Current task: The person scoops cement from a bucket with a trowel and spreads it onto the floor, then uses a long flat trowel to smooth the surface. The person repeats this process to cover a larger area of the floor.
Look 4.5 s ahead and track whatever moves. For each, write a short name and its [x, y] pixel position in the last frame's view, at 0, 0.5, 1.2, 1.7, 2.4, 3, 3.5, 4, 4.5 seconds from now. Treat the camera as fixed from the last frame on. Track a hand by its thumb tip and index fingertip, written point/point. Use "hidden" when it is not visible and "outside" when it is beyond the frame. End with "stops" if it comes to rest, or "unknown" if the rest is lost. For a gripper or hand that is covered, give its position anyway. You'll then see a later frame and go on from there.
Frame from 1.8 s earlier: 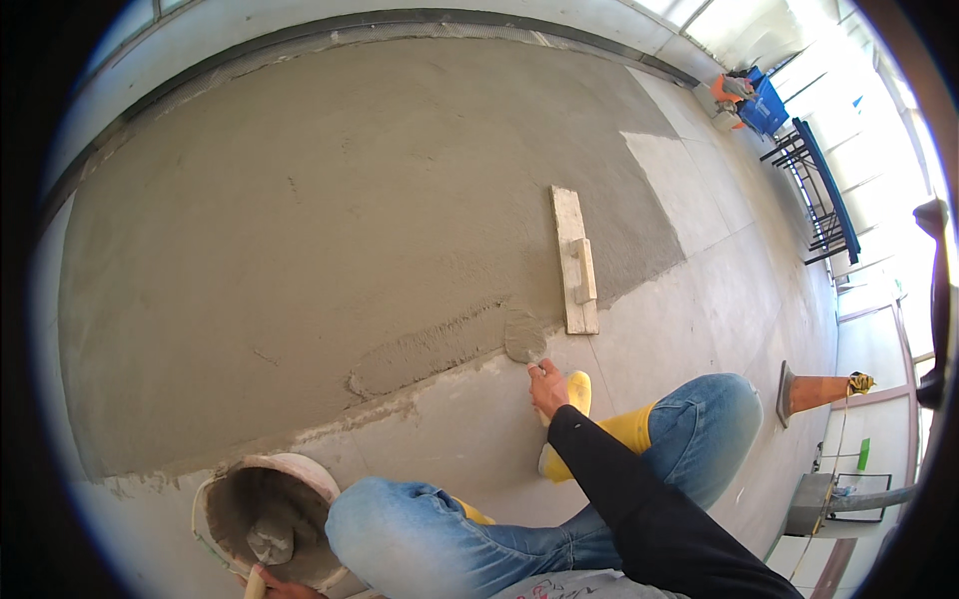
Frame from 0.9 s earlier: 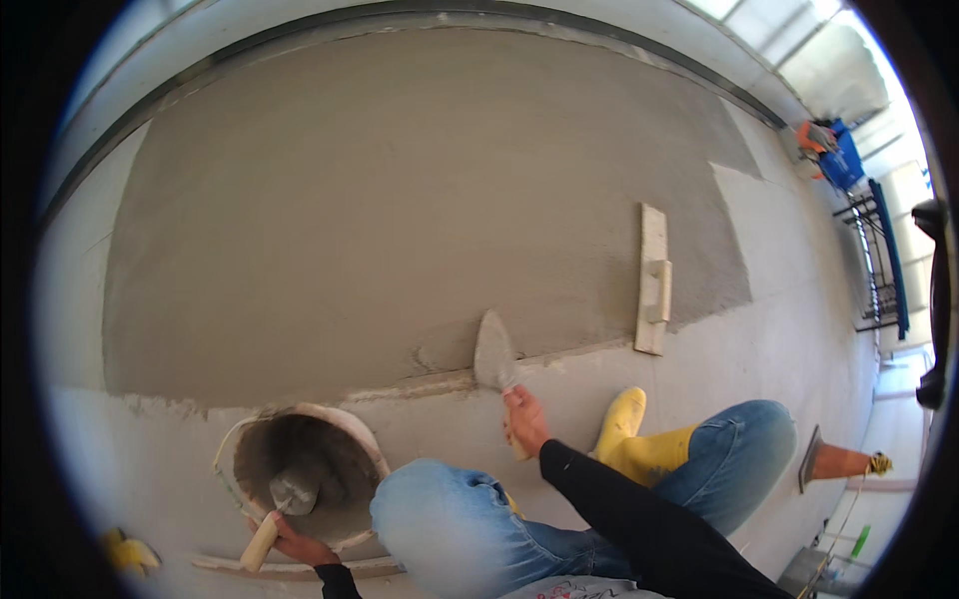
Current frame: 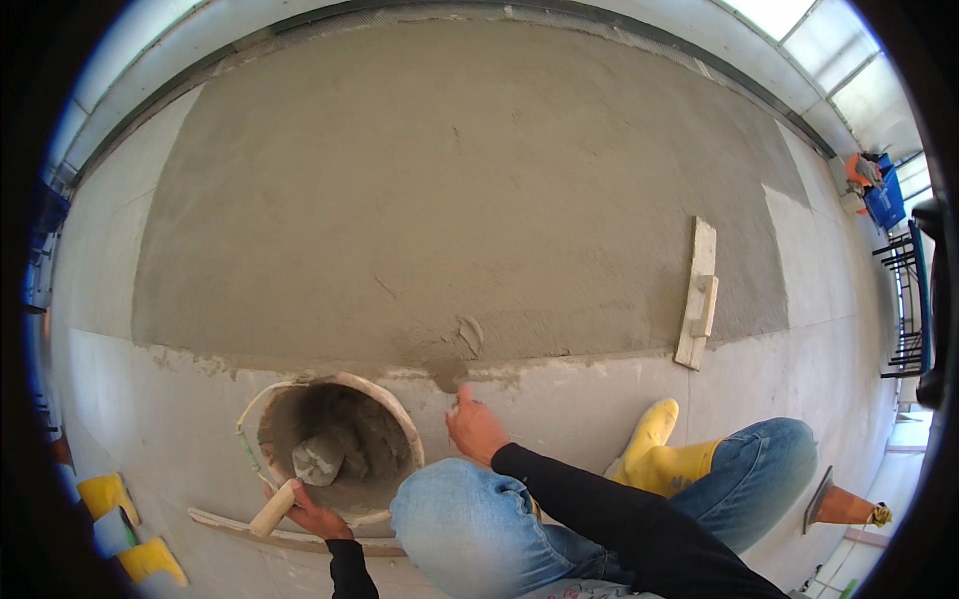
pointed trowel with wooden handle: [451, 383] [512, 371] [639, 364] [645, 365] [645, 381] [640, 354] [475, 400] [410, 386] [429, 396]
cement bucket: [336, 449] [333, 451] [323, 441] [319, 436] [318, 434] [319, 434] [318, 439] [352, 420] [356, 409]
pointed trowel with wooden handle: [300, 476] [300, 477] [301, 472] [304, 466] [306, 465] [302, 468] [295, 475] [304, 452] [293, 440]
left hand: [291, 484]/[265, 481] [289, 485]/[265, 482] [294, 477]/[271, 480] [293, 477]/[270, 477] [294, 477]/[270, 478] [292, 476]/[268, 479] [283, 482]/[263, 477] [324, 450]/[290, 443] [308, 440]/[291, 433]
right hand: [449, 415]/[465, 401] [513, 388]/[527, 380] [632, 378]/[636, 380] [628, 391]/[642, 389] [637, 386]/[640, 393] [637, 366]/[632, 372] [486, 415]/[489, 419] [433, 399]/[447, 384] [480, 412]/[491, 404]

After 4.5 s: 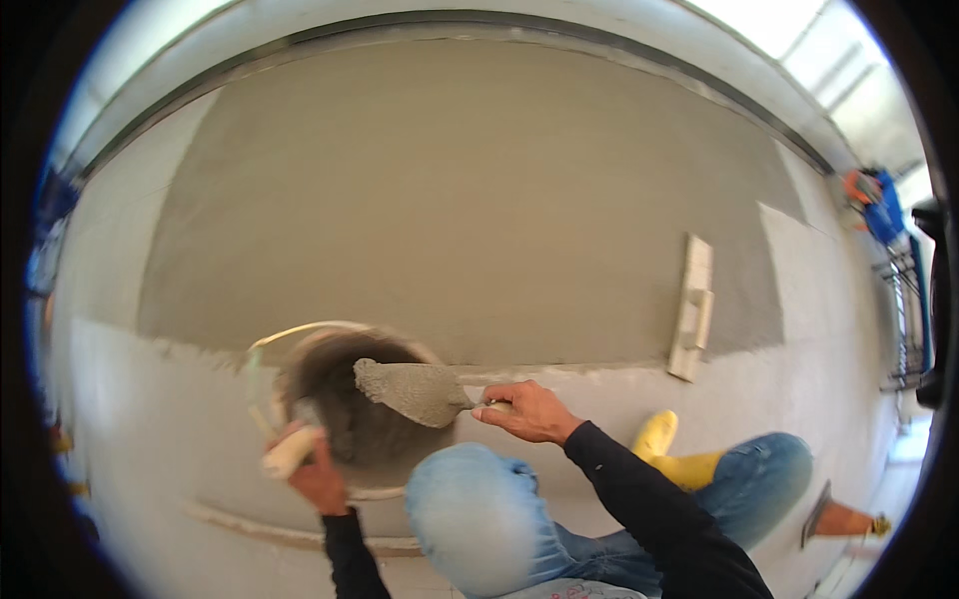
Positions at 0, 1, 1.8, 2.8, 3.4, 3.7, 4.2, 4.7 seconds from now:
pointed trowel with wooden handle: [435, 397] [575, 401] [454, 411] [451, 391] [540, 365] [635, 358] [395, 424] [395, 424]
cement bucket: [364, 407] [332, 434] [338, 432] [338, 430] [335, 431] [341, 429] [349, 421] [338, 443]
pointed trowel with wooden handle: [301, 434] [295, 450] [296, 451] [296, 450] [294, 449] [294, 449] [299, 450] [312, 484]
left hand: [316, 435]/[300, 428] [286, 455]/[280, 446] [288, 457]/[279, 448] [288, 455]/[280, 447] [289, 455]/[280, 446] [289, 453]/[281, 444] [303, 450]/[288, 445] [305, 488]/[297, 484]
right hand: [482, 412]/[493, 407] [579, 416]/[571, 427] [468, 428]/[477, 431] [456, 408]/[461, 412] [545, 375]/[558, 369] [628, 368]/[632, 372] [446, 382]/[447, 360] [689, 314]/[712, 309]

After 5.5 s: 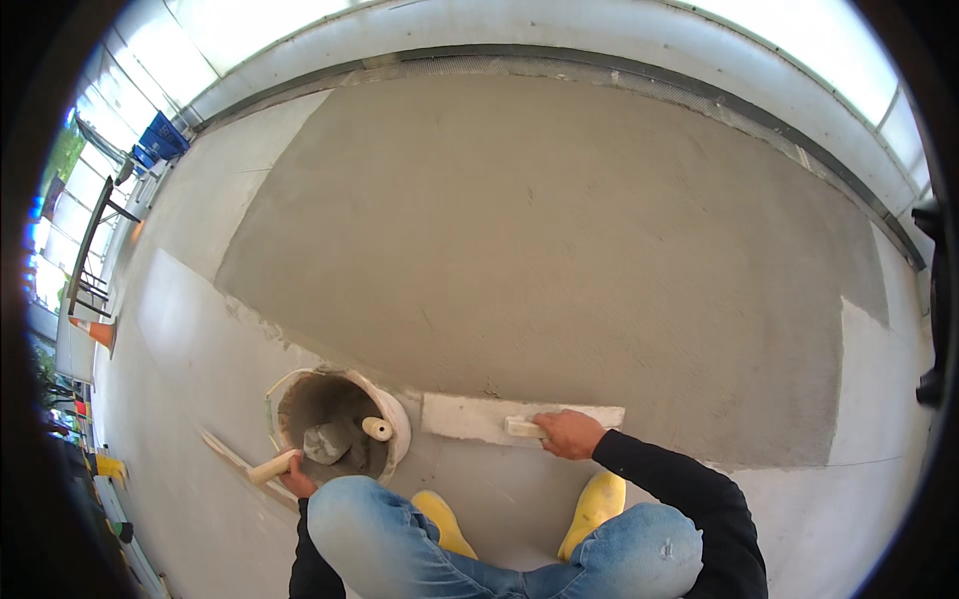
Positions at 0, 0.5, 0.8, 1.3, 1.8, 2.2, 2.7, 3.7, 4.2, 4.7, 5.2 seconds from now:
cement bucket: [339, 428] [337, 433] [333, 434] [320, 433] [334, 431] [336, 435] [332, 436] [342, 457] [333, 464] [353, 475] [358, 467]
long flat wooden float: [521, 422] [579, 370] [572, 396] [694, 370] [489, 356] [479, 336] [685, 280] [442, 261] [688, 238] [429, 218] [394, 197]
pointed trowel with wooden handle: [304, 452] [302, 455] [300, 455] [292, 451] [300, 455] [301, 457] [300, 461] [306, 469] [302, 475] [317, 486] [330, 474]
left hand: [293, 455]/[289, 450] [291, 459]/[288, 453] [284, 457]/[282, 453] [286, 447]/[285, 442] [288, 459]/[286, 454] [286, 460]/[284, 458] [283, 461]/[281, 457] [293, 477]/[287, 470] [282, 476]/[281, 477] [301, 492]/[289, 492] [306, 486]/[308, 488]
right hand: [544, 443]/[540, 424] [595, 393]/[605, 368] [594, 422]/[597, 399] [700, 396]/[716, 384] [503, 379]/[510, 358] [482, 355]/[486, 337] [688, 286]/[700, 285] [447, 277]/[455, 268] [691, 242]/[701, 246] [440, 237]/[450, 232] [401, 205]/[413, 198]

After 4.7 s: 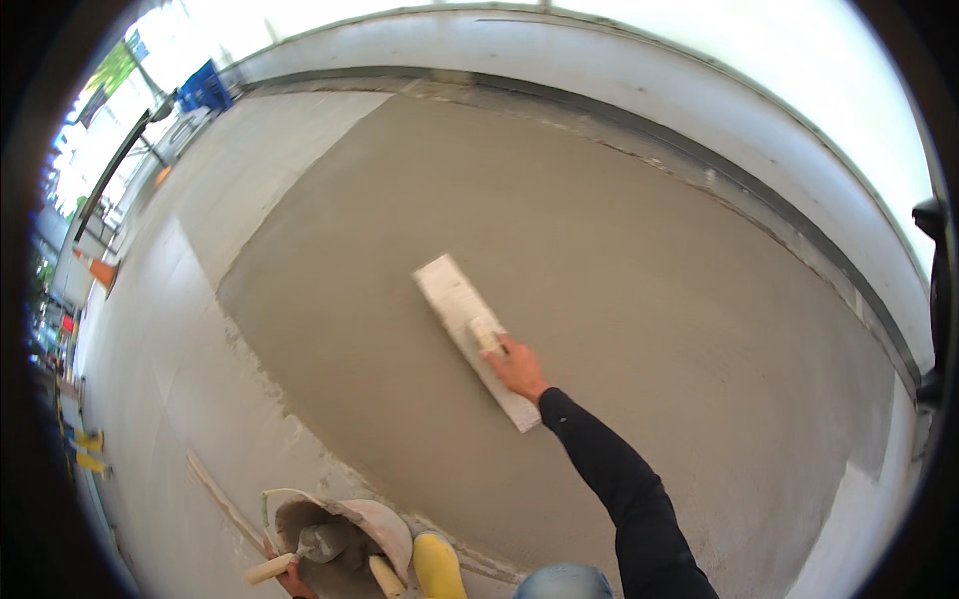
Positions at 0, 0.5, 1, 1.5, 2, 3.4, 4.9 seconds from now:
cement bucket: [339, 545] [343, 540] [348, 528] [373, 514] [354, 508] [351, 525] [351, 525]
long flat wooden float: [479, 338] [444, 286] [614, 261] [761, 430] [690, 329] [755, 476] [768, 530]
left hand: [286, 558]/[272, 550] [295, 564]/[294, 559] [295, 550]/[289, 545] [314, 517]/[296, 509] [312, 519]/[287, 510] [311, 534]/[278, 524] outside
right hand: [485, 353]/[496, 342] [444, 288]/[460, 277] [618, 257]/[633, 256] [767, 429]/[766, 438] [696, 334]/[706, 330] [755, 484]/[759, 487] [762, 551]/[773, 537]

